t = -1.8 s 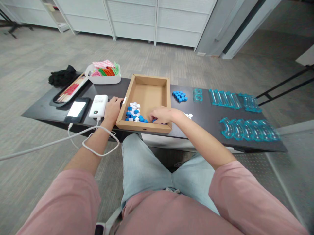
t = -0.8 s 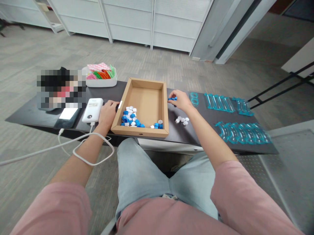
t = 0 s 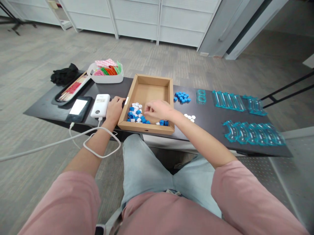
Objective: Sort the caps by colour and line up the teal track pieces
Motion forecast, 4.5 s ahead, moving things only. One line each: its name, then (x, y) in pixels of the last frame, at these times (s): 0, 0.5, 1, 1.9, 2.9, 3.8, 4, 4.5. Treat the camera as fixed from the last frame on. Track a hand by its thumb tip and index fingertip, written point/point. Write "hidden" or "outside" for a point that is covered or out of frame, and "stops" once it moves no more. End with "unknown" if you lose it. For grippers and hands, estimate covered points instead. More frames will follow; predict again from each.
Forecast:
blue cap: (144, 114) (147, 109) (180, 96) (184, 102) hidden hidden hidden hidden
blue cap: hidden hidden hidden hidden (145, 117) (177, 92) (180, 97) (182, 96)
right hand: (144, 112)/(147, 113) (147, 112)/(145, 108) (178, 99)/(178, 96) (182, 104)/(180, 102) (148, 118)/(142, 118) (172, 94)/(176, 92) (177, 100)/(181, 98) (180, 97)/(179, 96)

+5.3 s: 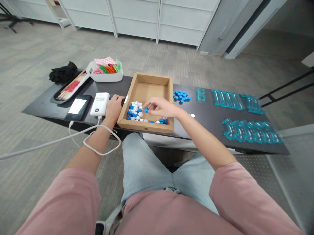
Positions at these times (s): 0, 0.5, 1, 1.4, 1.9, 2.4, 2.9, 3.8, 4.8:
blue cap: (146, 110) (189, 97) (185, 104) hidden hidden hidden hidden hidden hidden
blue cap: hidden hidden hidden hidden hidden hidden hidden (132, 112) (161, 101)
left hand: (121, 103)/(125, 98) (121, 103)/(123, 99) (121, 103)/(124, 98) (121, 103)/(124, 99) (120, 103)/(124, 98) (120, 104)/(123, 99) (119, 99)/(122, 102) (132, 115)/(129, 114) (160, 104)/(163, 97)
right hand: (148, 112)/(142, 110) (185, 102)/(188, 97) (181, 107)/(185, 100) (173, 103)/(174, 90) (173, 96)/(172, 91) (188, 114)/(186, 112) (188, 113)/(191, 112) (188, 114)/(187, 112) (190, 109)/(188, 111)

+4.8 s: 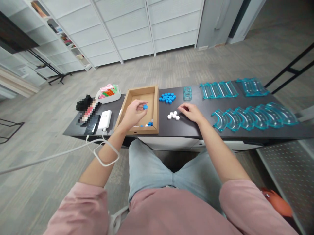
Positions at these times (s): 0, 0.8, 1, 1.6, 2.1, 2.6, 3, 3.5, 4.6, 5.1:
blue cap: (145, 107) (160, 98) hidden hidden hidden hidden hidden hidden hidden hidden
white cap: hidden hidden hidden (149, 123) (147, 110) (172, 114) hidden hidden hidden hidden
left hand: (145, 110)/(147, 104) (158, 98)/(159, 97) (144, 105)/(142, 103) (148, 127)/(149, 127) (147, 111)/(148, 108) (174, 120)/(178, 120) (127, 95)/(125, 91) (121, 113)/(122, 110) (121, 116)/(123, 114) (122, 116)/(123, 114)
right hand: (176, 108)/(178, 110) (176, 107)/(177, 111) (177, 107)/(179, 110) (178, 106)/(183, 109) (178, 105)/(183, 109) (178, 104)/(183, 108) (179, 104)/(182, 108) (153, 108)/(154, 109) (183, 112)/(184, 110) (180, 108)/(180, 106)

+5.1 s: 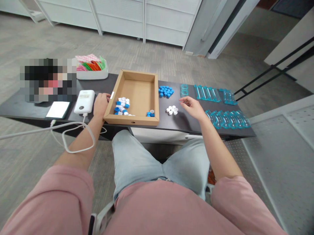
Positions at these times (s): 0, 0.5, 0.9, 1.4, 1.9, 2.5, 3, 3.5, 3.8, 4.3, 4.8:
blue cap: hidden (149, 115) (149, 101) (170, 99) stops
white cap: hidden hidden hidden hidden hidden hidden (143, 111) (142, 113) (143, 115) (140, 111) (136, 107)
white cap: hidden hidden hidden hidden hidden hidden hidden (115, 116) (115, 116) (115, 116) (123, 107)
left hand: (108, 101)/(111, 99) (109, 101)/(112, 98) (109, 99)/(112, 98) (105, 95)/(106, 98) (127, 114)/(126, 110) (127, 108)/(125, 102) (129, 122)/(126, 116) (97, 92)/(100, 90) (111, 99)/(113, 97) stops
right hand: (178, 104)/(178, 101) (147, 114)/(149, 114) (147, 104)/(149, 102) (169, 98)/(174, 92) (175, 94)/(178, 94) (174, 94)/(176, 95) (175, 92)/(177, 94) (142, 114)/(141, 114) (145, 121)/(137, 115) (120, 122)/(117, 114) (124, 109)/(124, 110)

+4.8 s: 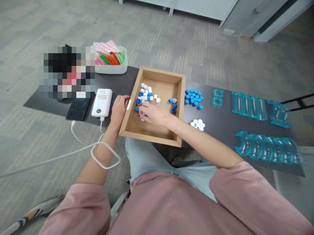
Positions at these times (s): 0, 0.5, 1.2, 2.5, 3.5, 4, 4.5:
white cap: (140, 124) (143, 118) stops
white cap: (141, 115) (217, 113) (206, 123) hidden hidden hidden hidden
blue cap: hidden hidden hidden (169, 105) (191, 100) hidden hidden
blue cap: hidden hidden hidden hidden (173, 103) (169, 101) (196, 104)
right hand: (141, 114)/(141, 114) (210, 109)/(207, 108) (207, 124)/(205, 123) (173, 107)/(168, 107) (187, 101)/(185, 100) (166, 103)/(165, 101) (193, 105)/(195, 104)

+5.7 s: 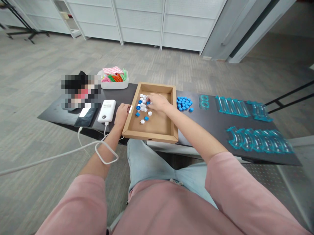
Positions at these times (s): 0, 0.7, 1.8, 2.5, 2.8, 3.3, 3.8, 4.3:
blue cap: (148, 102) (191, 102) hidden hidden hidden hidden hidden hidden
blue cap: (165, 106) (165, 106) (163, 105) (196, 104) (194, 107) hidden hidden hidden
white cap: (168, 105) (168, 105) (168, 105) (168, 105) (168, 105) (168, 105) (162, 102) (195, 113)
right hand: (150, 105)/(147, 103) (187, 105)/(188, 100) (163, 104)/(160, 105) (193, 104)/(195, 104) (194, 111)/(190, 105) (177, 103)/(174, 102) (162, 104)/(161, 104) (192, 113)/(196, 113)

